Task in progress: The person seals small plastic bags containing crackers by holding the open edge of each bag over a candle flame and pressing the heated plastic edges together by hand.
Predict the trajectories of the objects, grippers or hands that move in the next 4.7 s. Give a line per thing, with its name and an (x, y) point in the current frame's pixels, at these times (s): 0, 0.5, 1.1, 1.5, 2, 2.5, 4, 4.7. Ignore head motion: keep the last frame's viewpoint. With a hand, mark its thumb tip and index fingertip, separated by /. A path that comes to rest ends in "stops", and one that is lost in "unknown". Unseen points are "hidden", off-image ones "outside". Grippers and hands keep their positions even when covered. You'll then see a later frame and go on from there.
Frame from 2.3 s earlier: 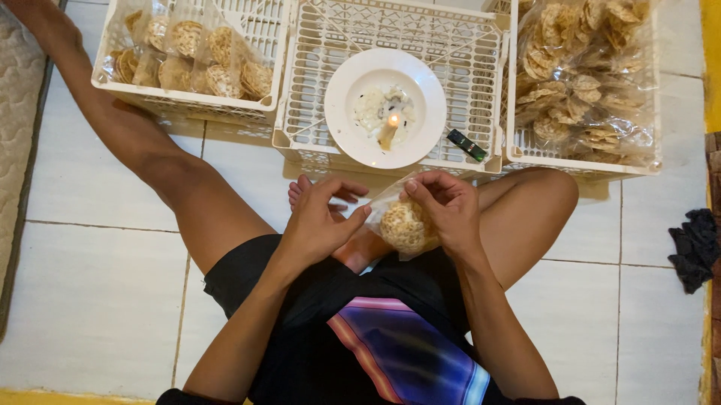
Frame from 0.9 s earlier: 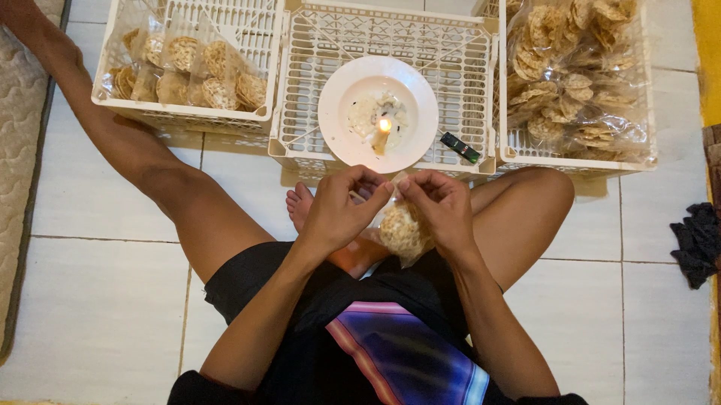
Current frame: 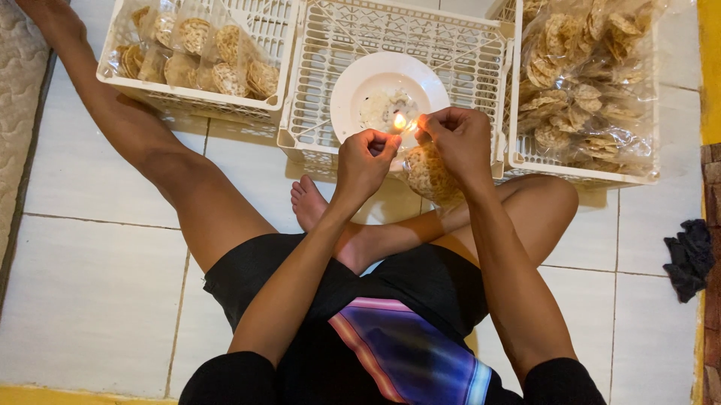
small clear plastic bag of round crackers: (426, 172) (414, 176) (405, 214) (405, 214) (404, 205) (412, 191) (421, 175) (409, 172)
left hand: (399, 138)/(396, 143) (384, 147)/(382, 150) (394, 165)/(390, 160) (384, 160)/(384, 167) (394, 176)/(393, 174) (386, 167)/(382, 164) (388, 137)/(385, 135) (373, 136)/(370, 133)
right hand: (420, 118)/(415, 125) (406, 128)/(401, 132) (395, 165)/(395, 174) (397, 167)/(398, 176) (401, 167)/(401, 170) (418, 144)/(416, 152) (444, 120)/(443, 133) (430, 116)/(432, 127)

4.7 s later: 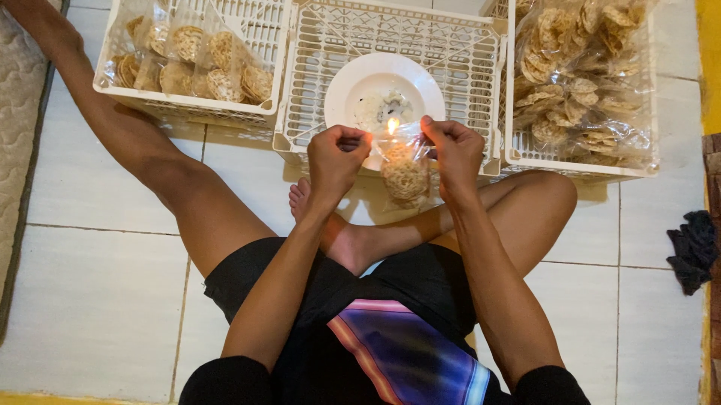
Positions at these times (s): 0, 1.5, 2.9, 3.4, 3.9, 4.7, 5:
small clear plastic bag of round crackers: (404, 174) (385, 184) (426, 223) (422, 230) (420, 215) (401, 198) (386, 188)
left hand: (366, 140)/(364, 136) (350, 159)/(344, 155) (420, 207)/(413, 205) (424, 213)/(411, 218) (403, 203)/(393, 204) (380, 171)/(382, 167) (367, 143)/(365, 144)
right hand: (424, 117)/(426, 129) (406, 137)/(406, 146) (454, 191)/(453, 198) (428, 214)/(429, 209) (429, 192)/(430, 194) (425, 154)/(423, 165) (415, 142)/(410, 150)

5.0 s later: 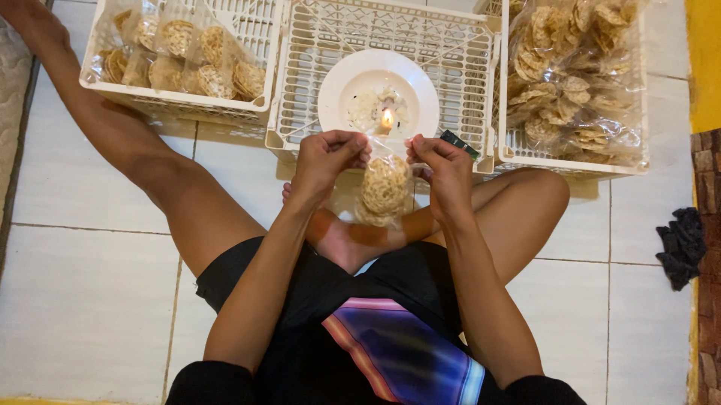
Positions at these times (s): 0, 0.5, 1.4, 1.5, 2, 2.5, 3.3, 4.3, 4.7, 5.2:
small clear plastic bag of round crackers: (385, 183) (398, 173) (373, 165) (372, 165) (392, 165) (371, 168) (380, 168) (421, 203) (432, 215) (439, 213)
left hand: (367, 138)/(364, 139) (386, 123)/(379, 128) (352, 121)/(348, 125) (349, 121)/(345, 127) (369, 123)/(366, 127) (346, 128)/(342, 131) (352, 129)/(348, 134) (419, 196)/(422, 188) (429, 209)/(432, 198) (442, 205)/(428, 217)
right hand: (415, 137)/(409, 145) (432, 129)/(427, 137) (401, 119)/(406, 134) (399, 119)/(404, 135) (426, 115)/(425, 133) (400, 116)/(405, 137) (413, 113)/(416, 136) (488, 195)/(489, 153) (446, 203)/(446, 203) (453, 210)/(452, 213)

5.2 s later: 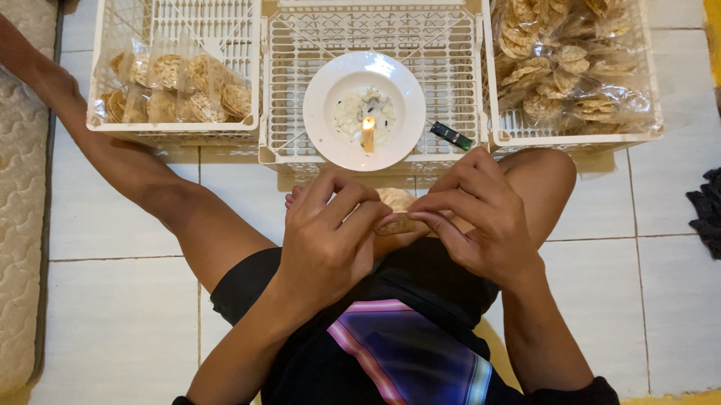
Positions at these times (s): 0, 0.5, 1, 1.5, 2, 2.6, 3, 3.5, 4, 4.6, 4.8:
small clear plastic bag of round crackers: (395, 210) (400, 223) (415, 229) (401, 201) (390, 173) (384, 168) (389, 167) (396, 166) (399, 167) (391, 202) (392, 203)
left hand: (394, 202)/(385, 216) (386, 221)/(380, 222) (392, 223)/(382, 220) (373, 166)/(374, 166) (362, 132)/(362, 133) (350, 132)/(348, 132) (356, 128)/(355, 129) (361, 134)/(361, 131) (364, 132)/(363, 132) (362, 164)/(364, 168) (340, 162)/(357, 151)
right hand: (412, 206)/(412, 208) (429, 219)/(431, 216) (456, 214)/(458, 218) (426, 156)/(428, 159) (411, 128)/(417, 137) (397, 119)/(406, 126) (406, 117)/(414, 126) (413, 115)/(423, 124) (417, 115)/(425, 125) (413, 155)/(422, 160) (417, 157)/(424, 163)

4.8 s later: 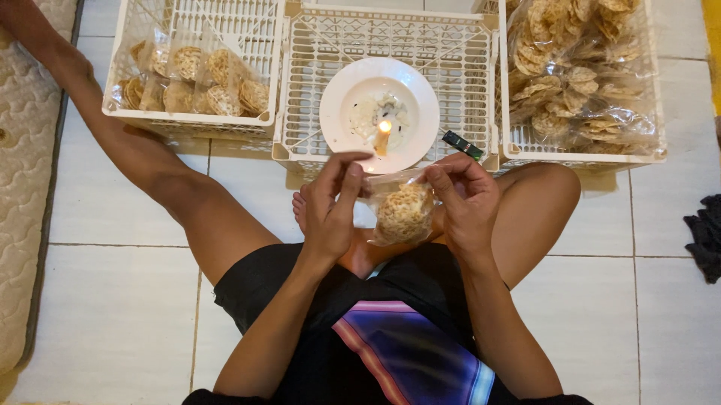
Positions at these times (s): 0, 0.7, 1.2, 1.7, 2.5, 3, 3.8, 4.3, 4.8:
small clear plastic bag of round crackers: (402, 209) (393, 222) (404, 201) (420, 170) (395, 172) (414, 161) (403, 206) (402, 223) (401, 227)
left hand: (355, 166)/(372, 156) (392, 185)/(389, 181) (374, 177)/(371, 178) (377, 143)/(381, 150) (353, 147)/(355, 153) (370, 136)/(373, 142) (365, 188)/(360, 165) (400, 198)/(396, 206) (369, 204)/(313, 124)
right hand: (429, 166)/(435, 172) (413, 181)/(419, 187) (417, 156)/(417, 163) (422, 115)/(425, 125) (393, 122)/(398, 128) (413, 104)/(422, 114) (422, 171)/(424, 174) (402, 208)/(408, 203) (418, 199)/(419, 206)

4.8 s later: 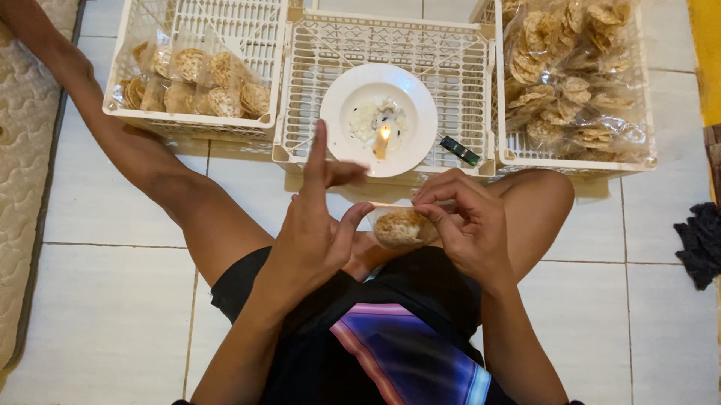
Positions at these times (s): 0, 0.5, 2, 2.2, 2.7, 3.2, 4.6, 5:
small clear plastic bag of round crackers: (402, 227) (401, 232) (385, 190) (389, 186) (392, 183) (389, 184) (382, 212) (392, 214)
left hand: (372, 204)/(319, 125) (381, 213)/(382, 168) (371, 147)/(370, 150) (376, 141)/(375, 145) (378, 141)/(377, 143) (368, 152)/(368, 153) (375, 181)/(374, 175) (374, 180)/(372, 176)
right hand: (420, 200)/(420, 207) (420, 206)/(419, 213) (410, 141)/(413, 155) (415, 137)/(419, 150) (418, 135)/(421, 147) (417, 146)/(421, 155) (413, 185)/(414, 179) (421, 177)/(424, 183)

